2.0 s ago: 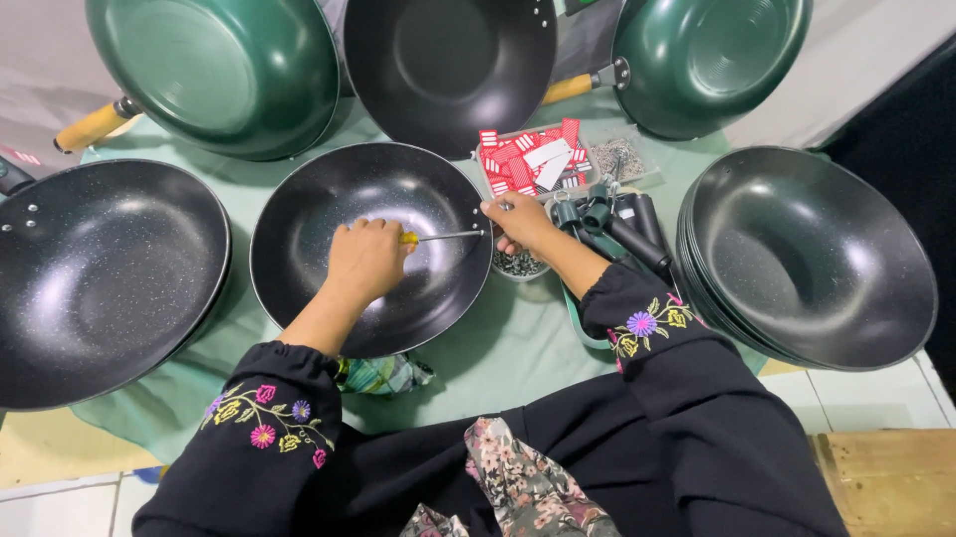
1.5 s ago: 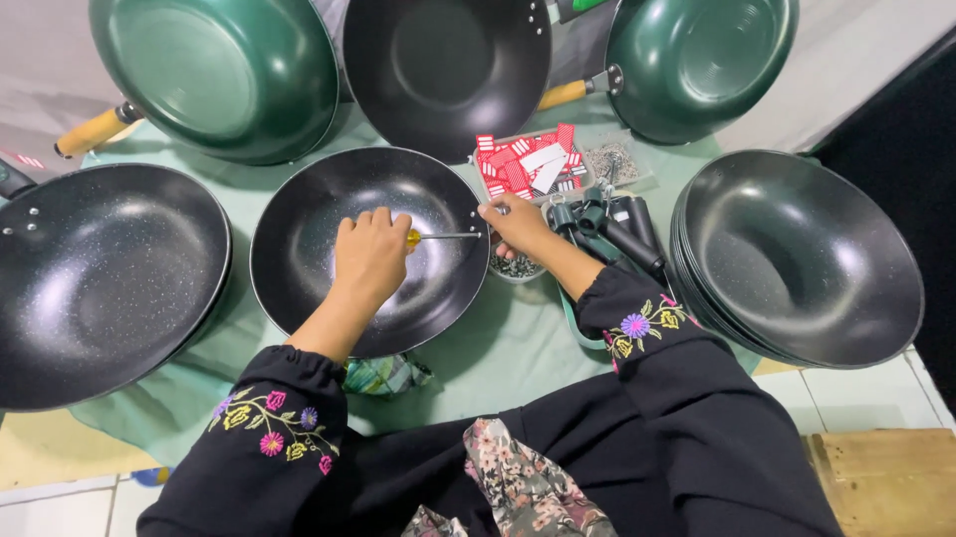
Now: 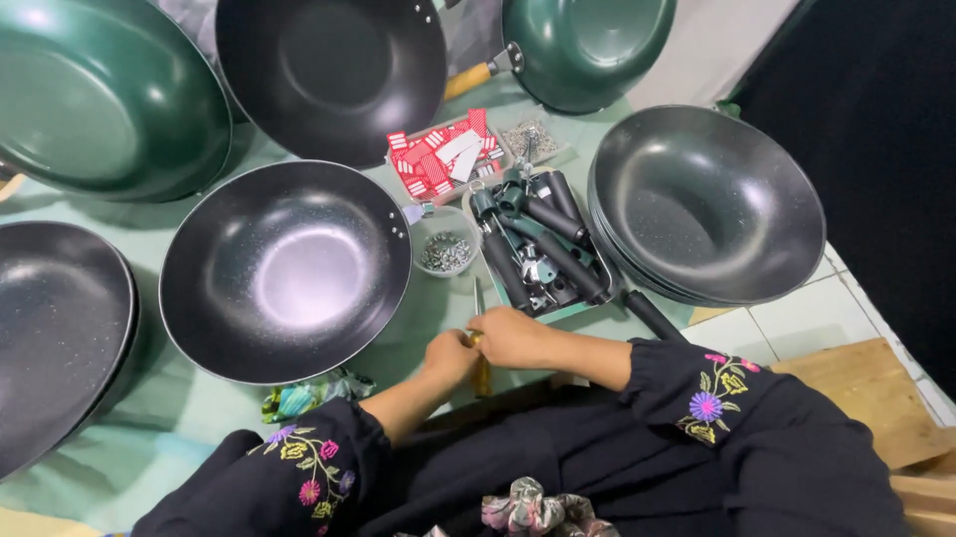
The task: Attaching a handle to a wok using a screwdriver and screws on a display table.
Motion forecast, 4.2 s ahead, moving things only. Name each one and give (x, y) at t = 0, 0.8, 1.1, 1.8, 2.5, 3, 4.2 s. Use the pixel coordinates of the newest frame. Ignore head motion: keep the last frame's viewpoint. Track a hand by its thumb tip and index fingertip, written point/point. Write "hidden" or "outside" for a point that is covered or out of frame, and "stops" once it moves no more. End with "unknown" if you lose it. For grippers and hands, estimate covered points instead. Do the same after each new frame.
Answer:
yellow-handled screwdriver: (480, 343) (485, 318) stops
black wok handle: (503, 270) (505, 272) (505, 269) (360, 213) (341, 229) (347, 232) (332, 226)
left hand: (487, 349)/(472, 352) (471, 285)/(467, 275) (427, 273)/(428, 261) (329, 229)/(357, 241) (288, 218)/(265, 184) (330, 239)/(314, 198) (280, 224)/(281, 219)
right hand: (479, 340)/(474, 336) (489, 240)/(486, 220) (481, 253)/(485, 228) (348, 232)/(343, 142) (356, 272)/(337, 209) (346, 254)/(343, 228) (343, 244)/(338, 191)

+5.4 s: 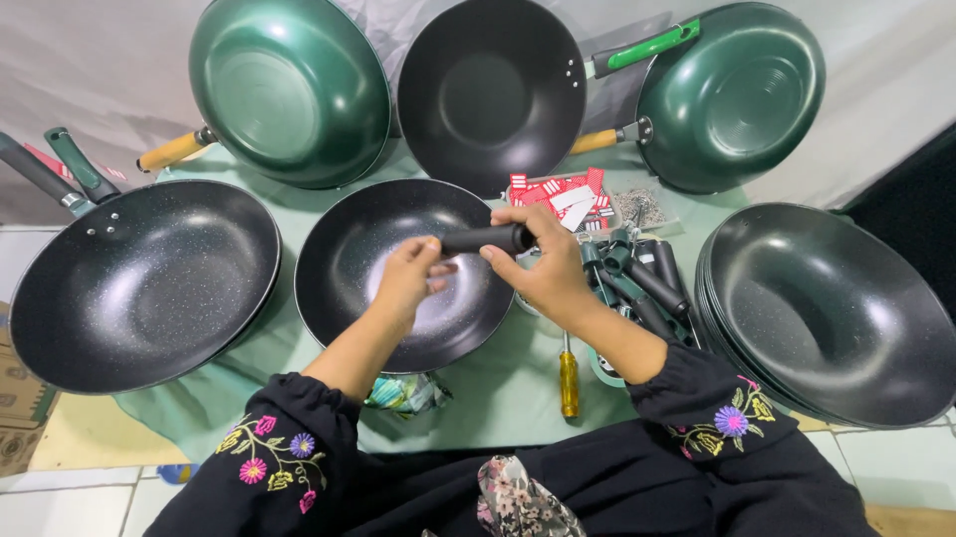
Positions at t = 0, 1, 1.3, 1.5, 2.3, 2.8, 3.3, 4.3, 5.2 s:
black wok handle: (481, 240) (476, 250) (477, 253) (480, 260) (600, 230) (603, 250) (604, 254) (599, 243) (580, 267)
left hand: (437, 243)/(444, 244) (449, 238)/(448, 214) (431, 239)/(439, 231) (437, 247)/(444, 238) (537, 271)/(531, 227) (540, 282)/(534, 258) (544, 281)/(541, 260) (534, 282)/(534, 259) (529, 282)/(529, 260)
right hand: (483, 250)/(495, 214) (475, 275)/(474, 241) (484, 276)/(482, 237) (481, 279)/(481, 245) (605, 250)/(601, 220) (598, 266)/(593, 240) (606, 270)/(601, 246) (597, 257)/(589, 230) (583, 279)/(572, 258)

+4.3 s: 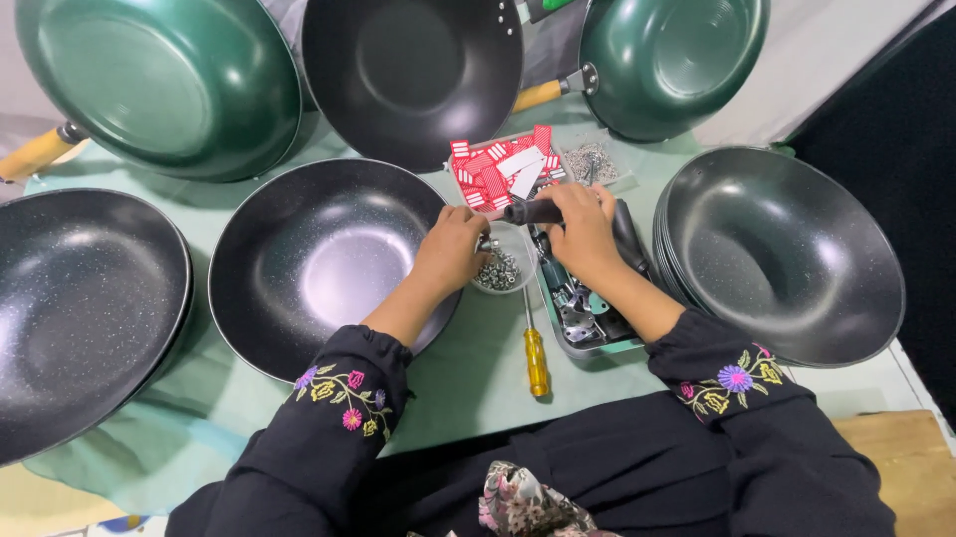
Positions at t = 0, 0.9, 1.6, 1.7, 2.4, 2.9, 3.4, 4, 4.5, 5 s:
black wok handle: (550, 212) (533, 238) (533, 243) (534, 242) (535, 241) (529, 240) (541, 232) (540, 233) (532, 235) (530, 238)
right hand: (549, 226)/(538, 199) (538, 250)/(524, 229) (531, 255)/(520, 234) (536, 255)/(525, 234) (536, 254)/(525, 233) (531, 253)/(518, 230) (545, 245)/(532, 222) (545, 246)/(533, 224) (533, 248)/(519, 226) (531, 250)/(519, 230)

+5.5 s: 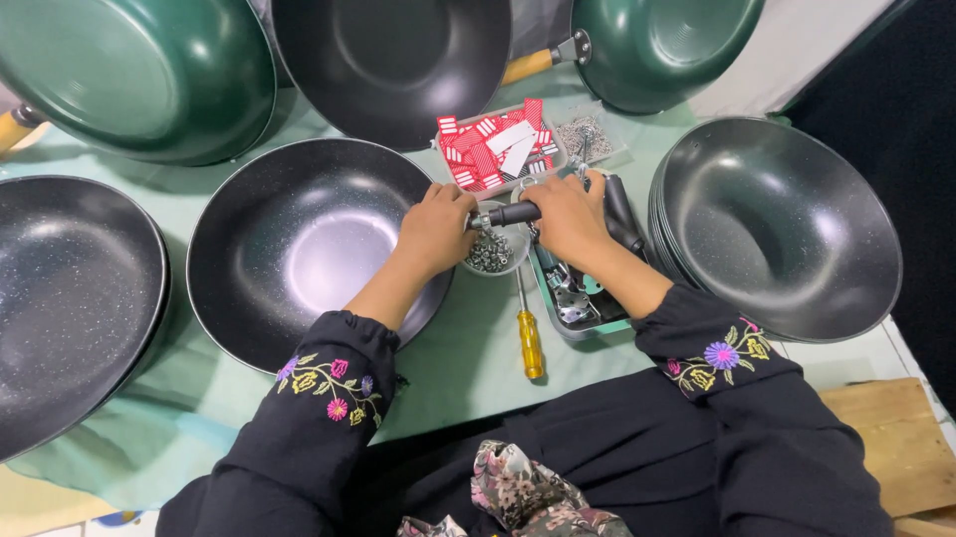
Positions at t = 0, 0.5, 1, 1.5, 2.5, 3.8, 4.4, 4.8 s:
right hand: (539, 224)/(526, 201) (528, 229)/(514, 205) (522, 228)/(508, 207) (539, 222)/(523, 202) (521, 229)/(507, 206) (537, 220)/(521, 197) (534, 220)/(517, 198) (520, 227)/(504, 205)

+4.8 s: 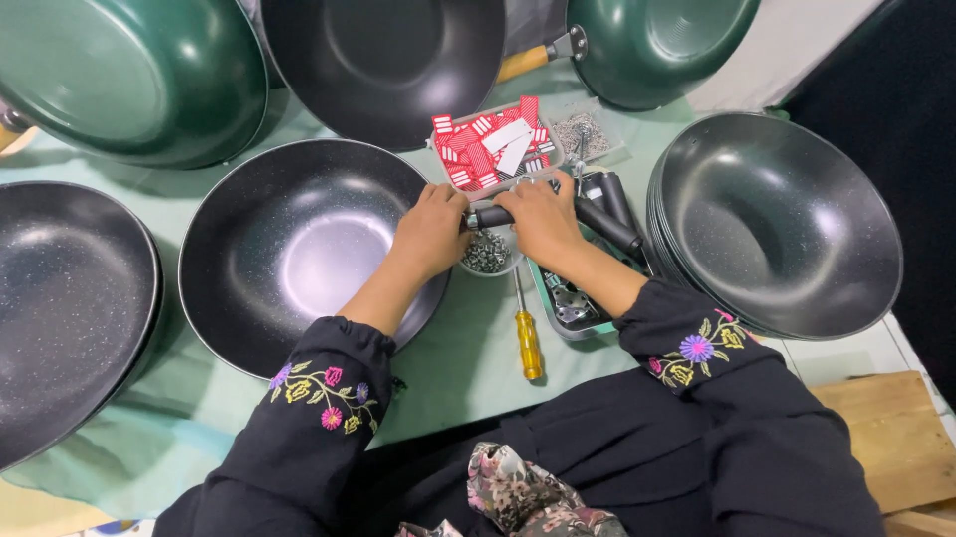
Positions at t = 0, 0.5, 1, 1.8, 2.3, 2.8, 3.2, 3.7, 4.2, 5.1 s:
black wok handle: (517, 213) (529, 206) (519, 213) (525, 206) (516, 211) (519, 210) (526, 204) (554, 154) (529, 200) (518, 205)
right hand: (516, 226)/(500, 205) (535, 218)/(517, 197) (523, 225)/(504, 203) (528, 219)/(509, 198) (516, 223)/(497, 202) (522, 221)/(502, 201) (533, 216)/(514, 199) (542, 172)/(536, 146) (540, 202)/(517, 190) (524, 207)/(501, 191)

